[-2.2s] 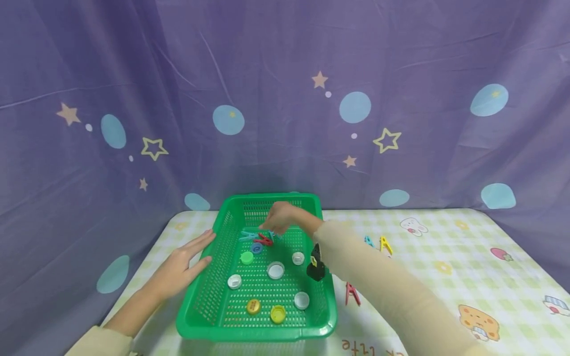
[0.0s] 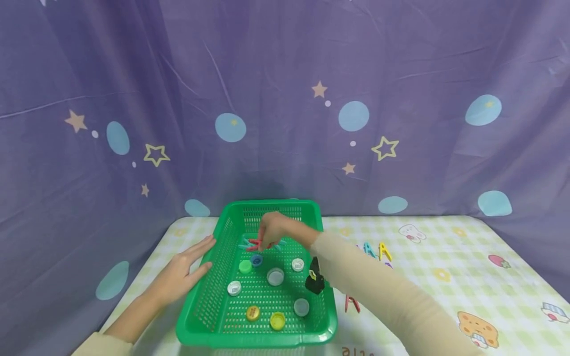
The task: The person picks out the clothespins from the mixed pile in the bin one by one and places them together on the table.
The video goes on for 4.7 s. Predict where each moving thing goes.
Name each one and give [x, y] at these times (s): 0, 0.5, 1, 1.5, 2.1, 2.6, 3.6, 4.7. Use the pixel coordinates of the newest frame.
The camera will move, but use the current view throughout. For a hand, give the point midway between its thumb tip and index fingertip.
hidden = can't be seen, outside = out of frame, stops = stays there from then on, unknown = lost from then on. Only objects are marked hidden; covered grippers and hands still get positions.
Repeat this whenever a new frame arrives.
red clothespin: [256, 244] [268, 252] [296, 244] [343, 247] [368, 270] [369, 295] stops
right hand: [254, 250] [265, 251] [291, 246] [336, 249] [363, 272] [361, 294] [361, 277] [337, 240]

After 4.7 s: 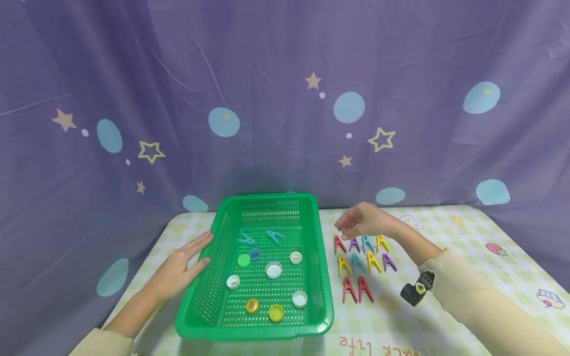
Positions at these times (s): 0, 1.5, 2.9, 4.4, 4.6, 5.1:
light blue clothespin: [274, 236] [274, 236] [271, 229] [325, 225] [335, 228] [365, 250]
right hand: [333, 234] [269, 232] [263, 227] [318, 229] [328, 232] [356, 253]

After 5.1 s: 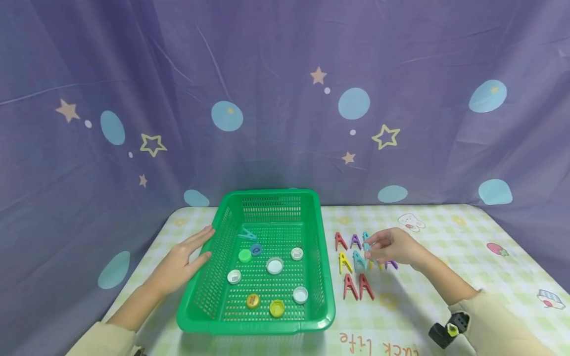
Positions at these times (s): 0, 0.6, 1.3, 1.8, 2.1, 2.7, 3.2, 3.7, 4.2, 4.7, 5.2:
light blue clothespin: [368, 247] [383, 283] stops
right hand: [358, 251] [374, 279] [376, 276] [369, 255] [357, 239] [332, 221] [315, 217] [287, 218] [260, 217] [243, 227] [243, 235]

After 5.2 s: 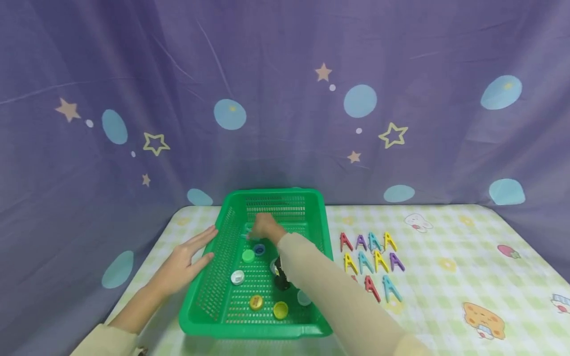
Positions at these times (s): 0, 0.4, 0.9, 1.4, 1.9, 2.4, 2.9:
light blue clothespin: [249, 234] [247, 237] [244, 230] [262, 223] [288, 222] [314, 227] [348, 237]
right hand: [246, 235] [246, 236] [240, 232] [255, 226] [281, 225] [306, 228] [340, 237]

